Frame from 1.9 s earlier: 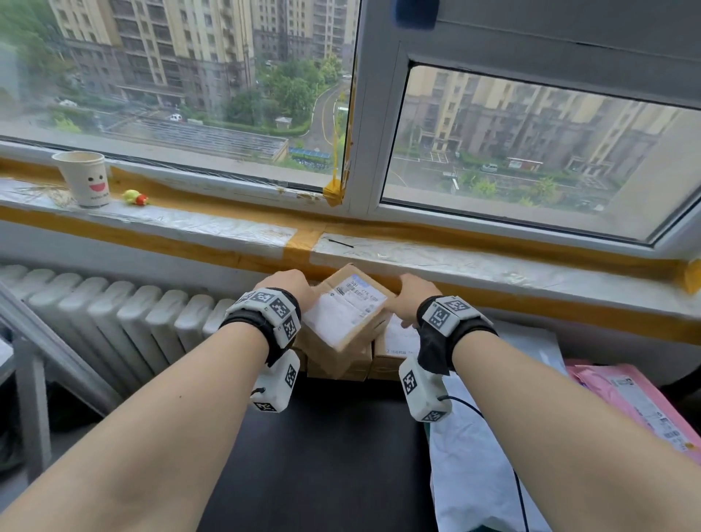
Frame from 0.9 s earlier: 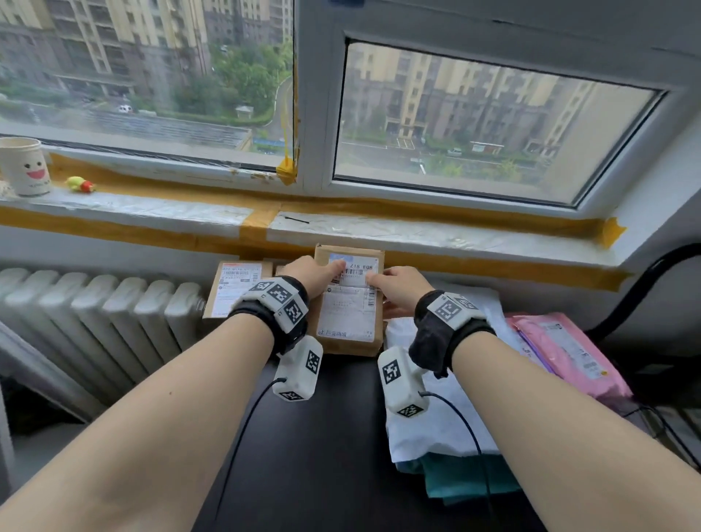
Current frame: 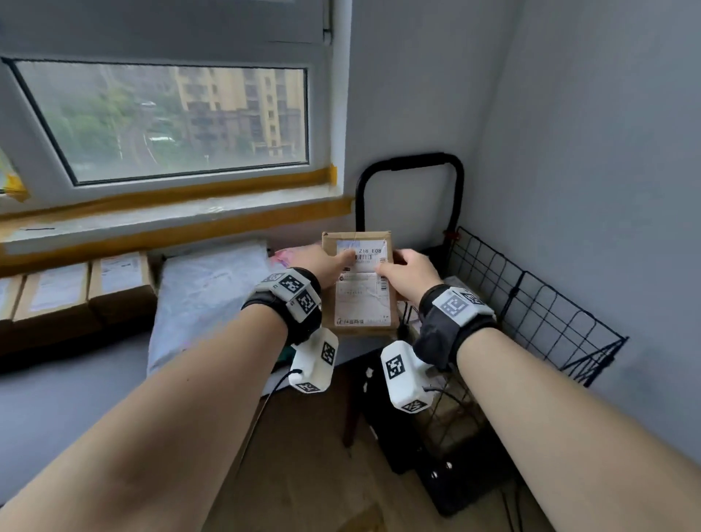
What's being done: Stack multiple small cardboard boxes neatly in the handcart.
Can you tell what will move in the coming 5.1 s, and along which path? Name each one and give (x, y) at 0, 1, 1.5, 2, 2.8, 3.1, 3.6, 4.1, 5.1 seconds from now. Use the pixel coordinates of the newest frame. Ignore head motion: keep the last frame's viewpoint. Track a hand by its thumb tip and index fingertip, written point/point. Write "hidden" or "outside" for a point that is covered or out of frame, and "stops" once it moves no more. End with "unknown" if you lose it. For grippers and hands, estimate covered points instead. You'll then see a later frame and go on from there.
small cardboard box with blue-marked label: (360, 283) (509, 281) (513, 308) (492, 321) stops
left hand: (359, 246)/(336, 266) (492, 264)/(485, 269) (492, 294)/(490, 302) (467, 312)/(475, 313) (464, 307)/(466, 308) (454, 295)/(453, 298) (436, 270)/(427, 269) (412, 262)/(391, 249) (149, 348)/(125, 325)
right hand: (369, 265)/(375, 258) (523, 269)/(512, 264) (519, 294)/(510, 294) (494, 309)/(488, 312) (491, 307)/(487, 308) (488, 291)/(479, 291) (468, 264)/(456, 261) (439, 252)/(422, 244) (195, 308)/(178, 299)

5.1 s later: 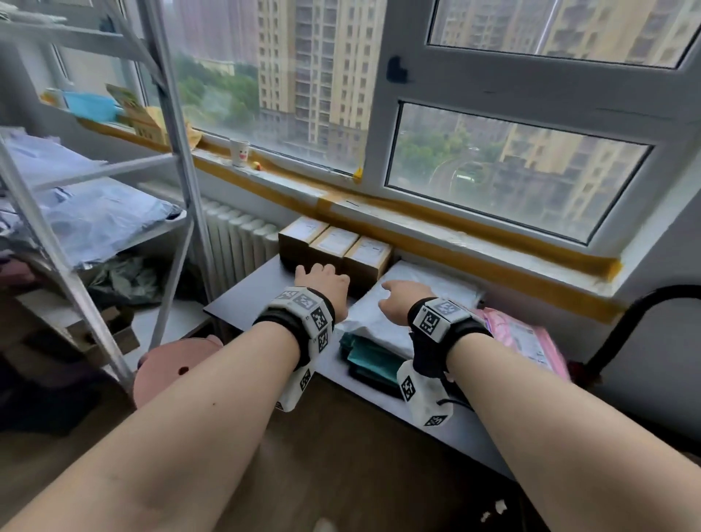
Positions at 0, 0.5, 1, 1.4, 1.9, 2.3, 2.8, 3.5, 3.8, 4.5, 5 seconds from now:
small cardboard box with red-marked label: (301, 239) (301, 239) (301, 239) (301, 239) (298, 231) (295, 223) (294, 202) (418, 277) (525, 362) outside outside
left hand: (344, 304)/(344, 281) (298, 241)/(299, 229) (282, 221)/(288, 215) (282, 220)/(285, 218) (299, 228)/(292, 237) (294, 219)/(288, 228) (295, 190)/(286, 203) (426, 248)/(411, 258) (544, 332)/(517, 334) outside outside
right hand: (386, 300)/(382, 287) (333, 237)/(331, 233) (321, 217)/(320, 220) (308, 225)/(312, 228) (312, 229)/(317, 233) (304, 224)/(308, 229) (302, 208)/(308, 210) (443, 273)/(443, 289) (555, 350)/(551, 382) outside outside

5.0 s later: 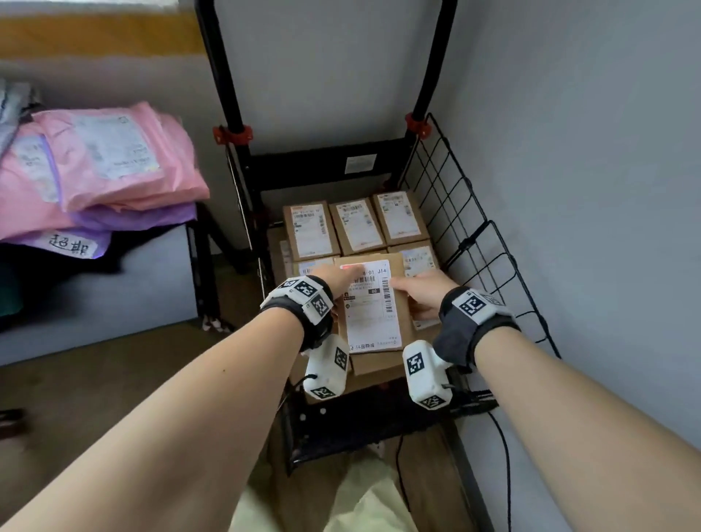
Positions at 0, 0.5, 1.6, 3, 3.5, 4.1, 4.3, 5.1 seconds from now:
small cardboard box with red-marked label: (371, 304) (352, 359) (332, 351) (324, 340) stops
left hand: (367, 264)/(351, 288) (358, 343)/(327, 347) (310, 341)/(303, 346) (340, 299)/(323, 264) (359, 319)/(344, 260) (357, 307)/(339, 258) (377, 304)/(371, 252) (401, 297)/(388, 247)
right hand: (386, 281)/(391, 290) (358, 338)/(367, 339) (357, 333)/(356, 334) (376, 314)/(378, 311) (373, 311)/(355, 265) (368, 302)/(358, 254) (410, 306)/(401, 254) (420, 298)/(414, 247)

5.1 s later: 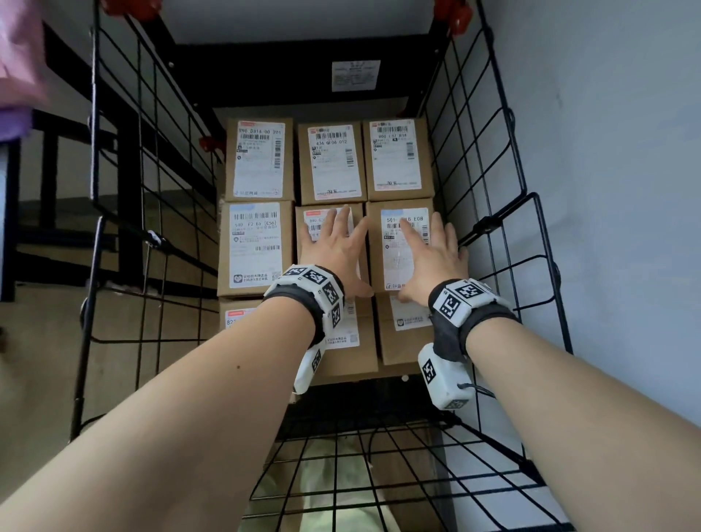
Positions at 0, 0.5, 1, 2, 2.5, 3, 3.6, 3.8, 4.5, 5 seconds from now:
left hand: (372, 290)/(366, 214) (297, 203)/(287, 135) outside unknown
right hand: (400, 295)/(407, 217) (353, 208)/(342, 156) outside unknown

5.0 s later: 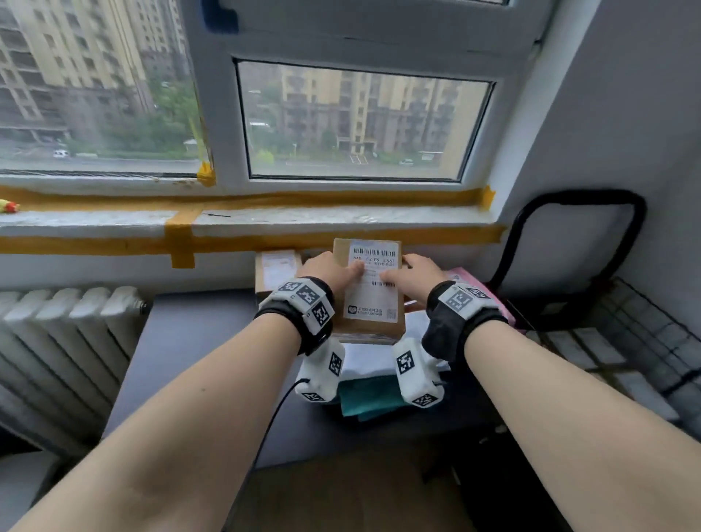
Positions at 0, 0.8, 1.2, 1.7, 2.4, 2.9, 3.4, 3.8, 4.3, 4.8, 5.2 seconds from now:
small cardboard box with white label: (369, 286) (678, 389) outside outside (673, 464) (653, 461) (648, 464) (654, 462) stops
left hand: (364, 261)/(344, 277) (669, 358)/(634, 359) (700, 342)/(669, 348) (678, 381)/(650, 386) (635, 444)/(637, 449) (615, 443)/(616, 447) (601, 442)/(565, 424) (597, 442)/(560, 424) (624, 378)/(593, 358) (641, 329)/(613, 301) (590, 344)/(553, 303)
right hand: (381, 275)/(384, 268) (692, 379)/(684, 366) outside outside (670, 451)/(660, 452) (644, 447)/(639, 450) (636, 442)/(636, 448) (642, 438)/(635, 441) (669, 369)/(653, 368) (671, 316)/(642, 299) (618, 330)/(581, 311)

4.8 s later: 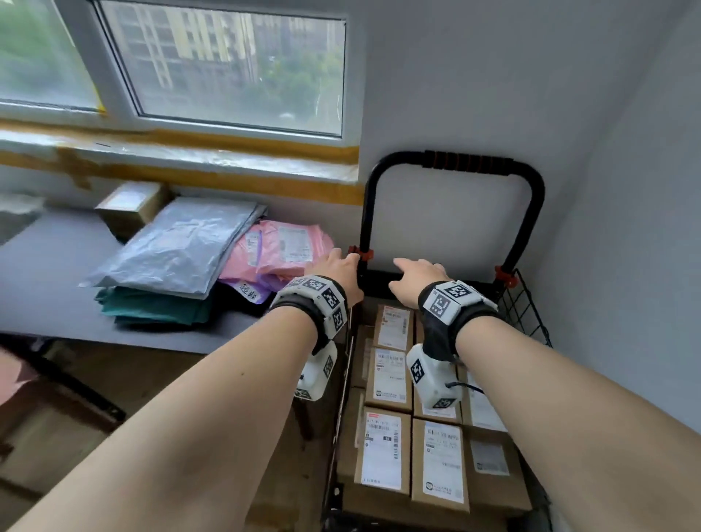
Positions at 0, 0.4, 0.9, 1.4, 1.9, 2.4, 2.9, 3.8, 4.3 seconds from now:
small cardboard box with red-marked label: (131, 206) (131, 206) (131, 206) (131, 206) (131, 206) (132, 202) (135, 205) (87, 167) (127, 216)
left hand: (357, 290)/(355, 259) (215, 271)/(212, 231) (27, 253)/(42, 228) (52, 201)/(58, 189) (85, 182)/(97, 175) (119, 190)/(115, 193) (129, 190)/(127, 202) (95, 152)/(97, 166) (140, 192)/(141, 209)
right hand: (396, 282)/(394, 264) (224, 258)/(229, 241) (60, 231)/(76, 217) (97, 183)/(107, 189) (137, 182)/(141, 190) (151, 190)/(169, 190) (147, 190)/(162, 201) (110, 160)/(105, 165) (159, 210)/(159, 215)

